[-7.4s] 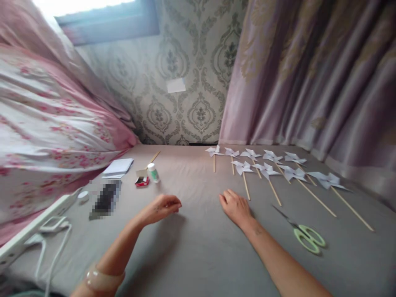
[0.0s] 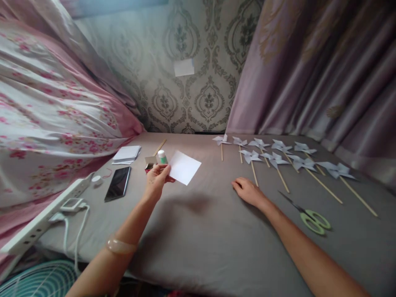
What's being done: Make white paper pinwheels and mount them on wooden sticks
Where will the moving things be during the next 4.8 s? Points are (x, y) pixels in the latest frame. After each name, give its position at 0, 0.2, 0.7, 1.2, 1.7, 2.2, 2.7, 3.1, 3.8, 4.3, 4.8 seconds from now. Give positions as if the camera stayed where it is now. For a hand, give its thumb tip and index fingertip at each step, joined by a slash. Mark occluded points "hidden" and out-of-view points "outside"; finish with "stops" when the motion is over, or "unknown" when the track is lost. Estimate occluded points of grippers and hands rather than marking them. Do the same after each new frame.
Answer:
white square paper sheet: (184, 167) (198, 175) (222, 176) (227, 173) (217, 168) (215, 166) (212, 163) (208, 160) (203, 159) stops
green-handled scissors: (306, 214) (306, 214) (306, 214) (306, 214) (307, 213) (308, 214) (289, 203) (274, 194) (226, 181) (222, 189) (219, 190)
left hand: (173, 166)/(169, 167) (188, 170)/(184, 172) (213, 167)/(209, 170) (231, 181)/(226, 184) (222, 175)/(217, 179) (219, 178)/(215, 178) (215, 176)/(213, 176) (215, 171)/(211, 173) (210, 168)/(207, 172) stops
right hand: (233, 183)/(234, 190) (232, 186)/(230, 190) (233, 176)/(234, 180) (241, 175)/(239, 178) (308, 207)/(307, 211) (314, 223)/(317, 224) unknown

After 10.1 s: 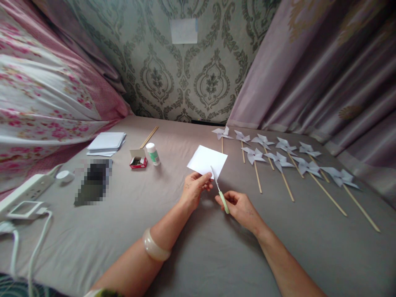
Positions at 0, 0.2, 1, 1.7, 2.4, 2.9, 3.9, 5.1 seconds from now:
white square paper sheet: (207, 162) (207, 162) (217, 170) (233, 171) (210, 157) (206, 157) stops
green-handled scissors: (221, 195) (221, 195) (256, 178) (258, 180) (238, 182) (225, 197) stops
left hand: (214, 174)/(211, 177) (214, 174)/(211, 177) (212, 181)/(214, 177) (224, 180)/(220, 179) (214, 172)/(208, 174) stops
right hand: (214, 199)/(222, 206) (214, 199)/(222, 206) (241, 179)/(245, 181) (242, 178)/(250, 180) (230, 183)/(232, 188) (216, 195)/(219, 211) (215, 198)/(221, 213) (214, 199)/(221, 210)

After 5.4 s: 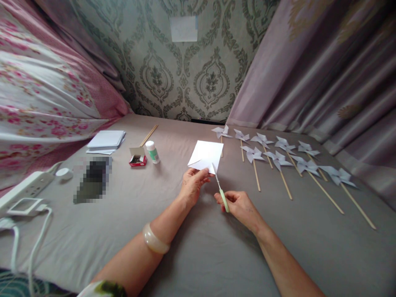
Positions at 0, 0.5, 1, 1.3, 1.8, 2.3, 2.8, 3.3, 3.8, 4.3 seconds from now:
white square paper sheet: (206, 156) (211, 157) (210, 157) (210, 157) (211, 156) (211, 156) (211, 156) (211, 157) (205, 154) (222, 173)
green-handled scissors: (222, 193) (223, 191) (223, 191) (223, 191) (224, 192) (224, 191) (224, 191) (224, 191) (240, 183) (255, 177)
left hand: (211, 170)/(206, 170) (215, 173)/(213, 172) (214, 173)/(212, 172) (213, 173)/(210, 172) (214, 173)/(210, 171) (215, 173)/(210, 171) (215, 173)/(211, 171) (215, 173)/(211, 171) (204, 168)/(200, 170) (211, 180)/(215, 178)
right hand: (213, 197)/(221, 208) (215, 194)/(222, 206) (214, 194)/(222, 206) (214, 194)/(222, 206) (218, 192)/(219, 204) (217, 192)/(219, 206) (217, 191)/(219, 206) (216, 192)/(220, 206) (231, 181)/(228, 191) (243, 175)/(244, 179)

